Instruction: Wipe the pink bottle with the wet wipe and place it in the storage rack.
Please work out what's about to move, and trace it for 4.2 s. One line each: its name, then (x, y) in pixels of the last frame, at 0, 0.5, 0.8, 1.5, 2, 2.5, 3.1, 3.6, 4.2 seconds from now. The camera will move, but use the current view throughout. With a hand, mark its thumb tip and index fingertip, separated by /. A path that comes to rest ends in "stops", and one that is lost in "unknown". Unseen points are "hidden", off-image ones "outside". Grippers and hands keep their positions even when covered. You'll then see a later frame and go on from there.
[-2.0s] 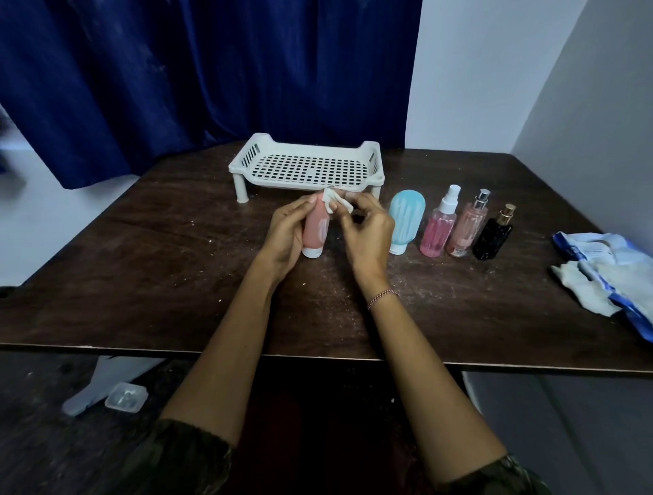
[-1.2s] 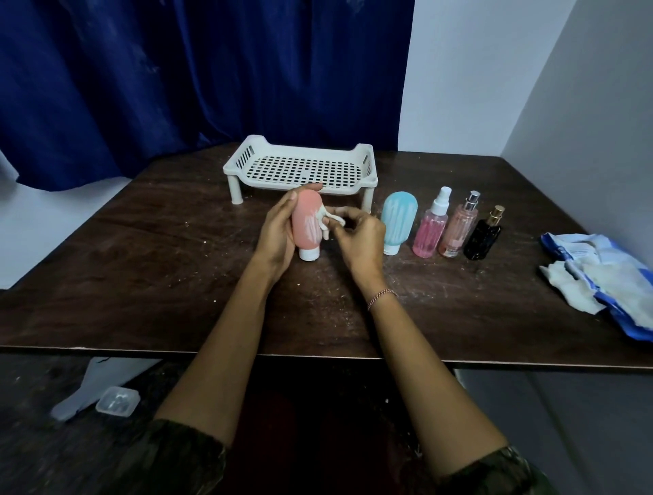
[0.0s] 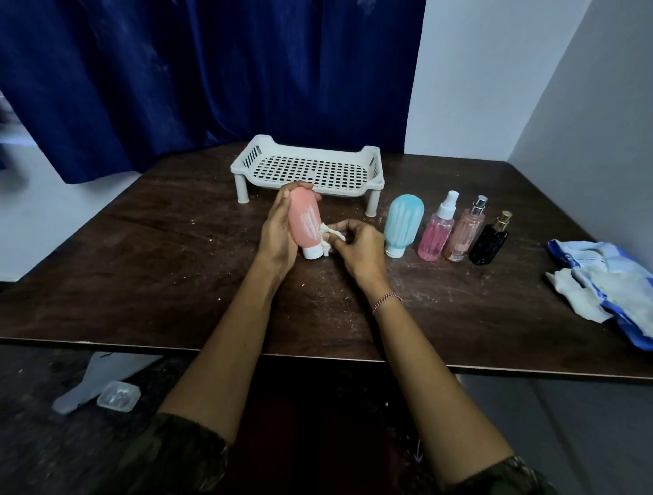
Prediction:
crumpled white wet wipe: (329, 237) (319, 235) (307, 235) (305, 232) (319, 228) (298, 235) (319, 211) (298, 238) (303, 197)
right hand: (326, 236)/(328, 231) (319, 235)/(316, 227) (316, 235)/(309, 226) (316, 234)/(314, 230) (326, 228)/(320, 223) (305, 241)/(303, 233) (325, 218)/(321, 207) (305, 248)/(298, 238) (313, 200)/(309, 191)

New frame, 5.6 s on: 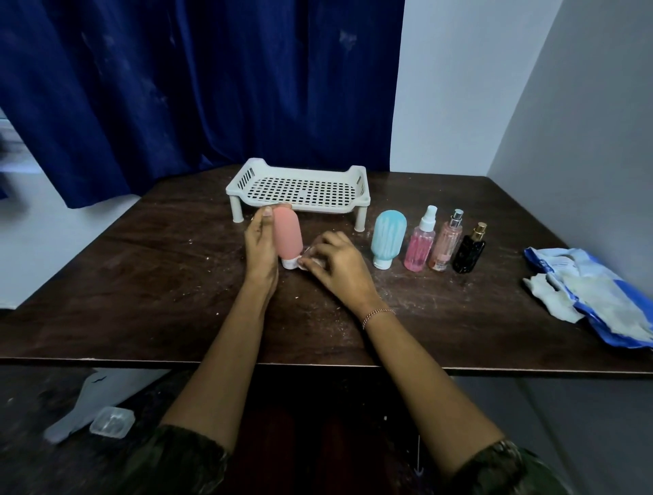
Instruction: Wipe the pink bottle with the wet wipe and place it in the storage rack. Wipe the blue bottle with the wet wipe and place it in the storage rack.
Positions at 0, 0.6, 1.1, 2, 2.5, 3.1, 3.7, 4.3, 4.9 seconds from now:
pink squeeze bottle with white cap: (288, 236) (285, 196) (256, 167) (248, 169) stops
crumpled white wet wipe: (303, 262) (312, 277) (312, 277) (312, 277) (312, 277) (312, 277) (312, 277) (312, 277) (309, 228)
blue squeeze bottle with white cap: (388, 238) (388, 238) (388, 238) (388, 238) (388, 238) (386, 239) (303, 221) (289, 224) (294, 224)
left hand: (269, 210)/(285, 208) (272, 177)/(279, 168) (245, 148)/(247, 142) (242, 143)/(234, 130) (335, 162)/(339, 154) (376, 219)/(377, 212) (306, 196)/(301, 199) (286, 194)/(285, 188) (291, 197)/(304, 196)
right hand: (302, 259)/(310, 258) (282, 209)/(296, 195) (255, 177)/(266, 165) (264, 175)/(277, 149) (354, 171)/(345, 161) (402, 219)/(396, 211) (319, 207)/(316, 196) (305, 235)/(308, 228) (307, 229)/(308, 218)

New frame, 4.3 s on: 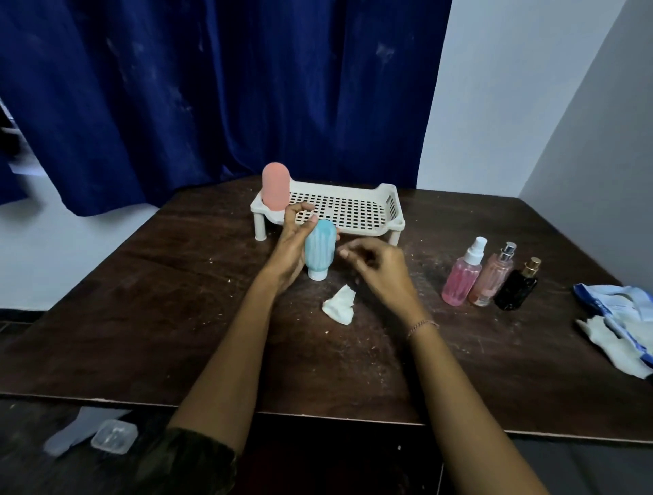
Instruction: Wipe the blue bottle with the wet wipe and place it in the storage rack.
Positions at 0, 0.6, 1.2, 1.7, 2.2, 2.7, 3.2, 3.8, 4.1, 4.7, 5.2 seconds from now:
crumpled white wet wipe: (340, 305) (340, 254) (353, 234) (340, 237) (329, 255) (327, 259) (324, 265) (330, 277) (331, 274) (343, 271) (330, 269)
blue squeeze bottle with white cap: (319, 249) (325, 250) (340, 260) (337, 261) (337, 260) (335, 257) (330, 254) (324, 250) stops
left hand: (318, 216)/(316, 210) (322, 220)/(337, 219) (341, 235)/(349, 234) (337, 235)/(345, 231) (336, 231)/(344, 230) (334, 228)/(340, 228) (324, 221)/(329, 225) (310, 219)/(319, 223) (306, 218)/(320, 219) (306, 218)/(322, 221) (307, 218)/(325, 222)
right hand: (337, 262)/(339, 254) (340, 256)/(342, 244) (356, 237)/(356, 222) (345, 242)/(347, 237) (338, 258)/(341, 254) (336, 264)/(339, 257) (328, 272)/(332, 267) (328, 279)/(331, 270) (335, 277)/(332, 268) (345, 268)/(343, 262) (331, 270)/(331, 265)

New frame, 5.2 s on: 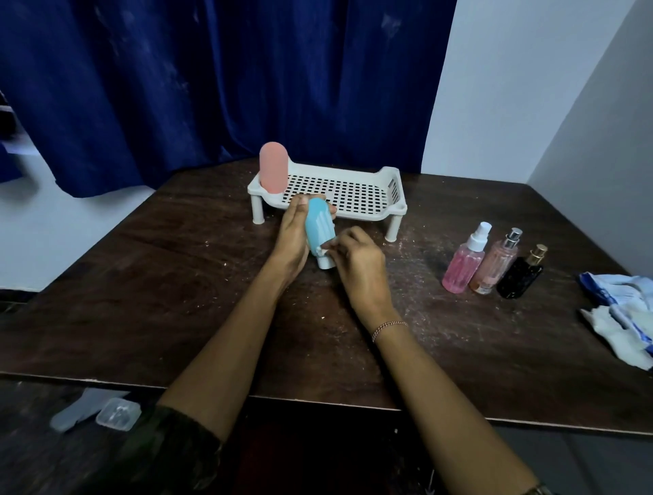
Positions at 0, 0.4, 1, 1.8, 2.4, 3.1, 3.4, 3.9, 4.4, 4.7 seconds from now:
crumpled white wet wipe: (328, 251) (328, 247) (335, 238) (327, 236) (325, 238) (330, 246) (326, 251) (330, 220) (326, 259) (330, 239)
blue squeeze bottle with white cap: (320, 232) (321, 232) (323, 234) (330, 240) stops
left hand: (304, 198)/(322, 202) (306, 199)/(323, 203) (309, 200)/(327, 205) (321, 204)/(337, 207) (325, 203)/(341, 207) (326, 204)/(343, 213) (323, 204)/(339, 211) (325, 207)/(336, 214) (331, 199)/(341, 212) (326, 202)/(337, 209)
right hand: (328, 251)/(328, 247) (332, 250)/(332, 244) (341, 239)/(339, 235) (336, 235)/(338, 228) (335, 240)/(337, 235) (340, 246)/(339, 240) (336, 253)/(337, 245) (342, 221)/(344, 219) (338, 261)/(334, 254) (341, 239)/(345, 233)

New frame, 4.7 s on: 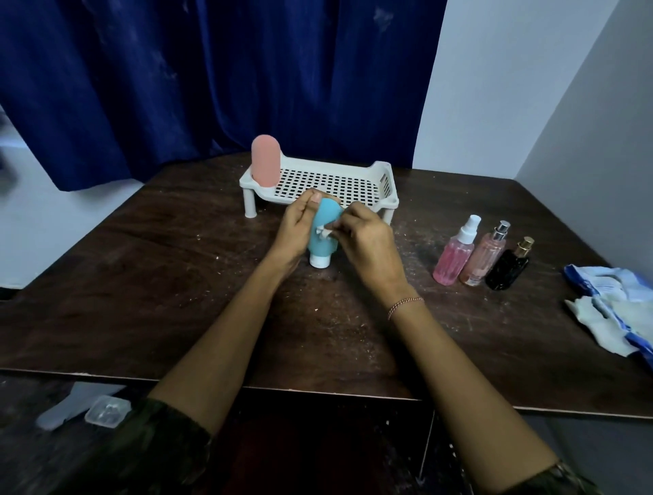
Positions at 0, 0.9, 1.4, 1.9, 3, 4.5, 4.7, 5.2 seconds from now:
crumpled white wet wipe: (323, 232) (322, 249) (315, 264) (331, 247) (326, 243) (319, 238) (308, 240) (315, 234)
blue squeeze bottle with white cap: (324, 233) (319, 230) (317, 227) (308, 227) (312, 225) (316, 228) (318, 226) (321, 230)
left hand: (318, 195)/(330, 202) (311, 194)/(325, 197) (312, 194)/(318, 191) (312, 196)/(317, 183) (301, 196)/(314, 182) (309, 198)/(323, 186) (311, 198)/(326, 187) (319, 201)/(334, 189)
right hand: (334, 232)/(338, 226) (329, 250)/(328, 243) (320, 266)/(319, 258) (331, 247)/(331, 239) (325, 245)/(324, 234) (324, 243)/(323, 232) (317, 244)/(318, 236) (328, 234)/(325, 230)

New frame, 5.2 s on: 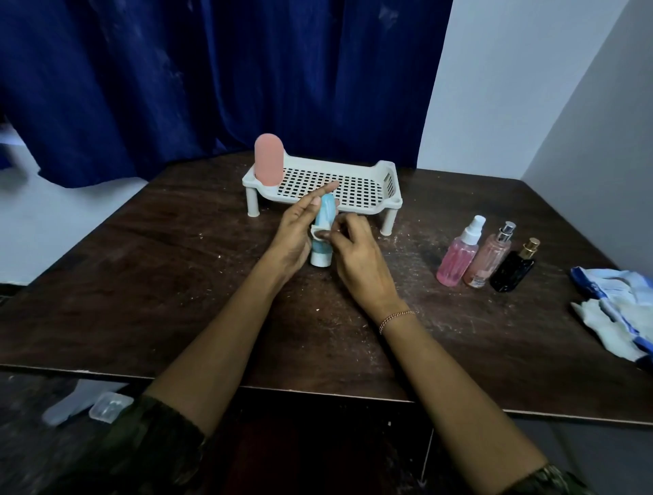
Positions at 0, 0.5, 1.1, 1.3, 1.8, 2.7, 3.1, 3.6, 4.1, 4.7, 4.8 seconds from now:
crumpled white wet wipe: (317, 233) (330, 227) (317, 232) (325, 225) (316, 229) (346, 211) (355, 210) (347, 212) (358, 208) (356, 216) (356, 215)
blue squeeze bottle with white cap: (323, 229) (324, 231) (326, 233) (328, 235) (327, 237) (334, 240) (338, 239) (338, 240) (340, 238) (334, 236) (333, 236)
left hand: (322, 200)/(336, 188) (322, 200)/(337, 186) (325, 203)/(342, 189) (317, 197)/(347, 192) (318, 197)/(351, 195) (334, 206)/(353, 214) (339, 205)/(358, 220) (341, 205)/(359, 192) (344, 204)/(360, 193) (335, 202)/(355, 198) (333, 202)/(354, 198)
right hand: (330, 233)/(327, 229) (333, 236)/(335, 225) (332, 236)/(333, 225) (337, 231)/(338, 220) (329, 235)/(329, 222) (353, 218)/(354, 208) (362, 215)/(361, 207) (355, 216)/(355, 211) (368, 212)/(367, 206) (357, 220)/(361, 212) (355, 222)/(360, 213)

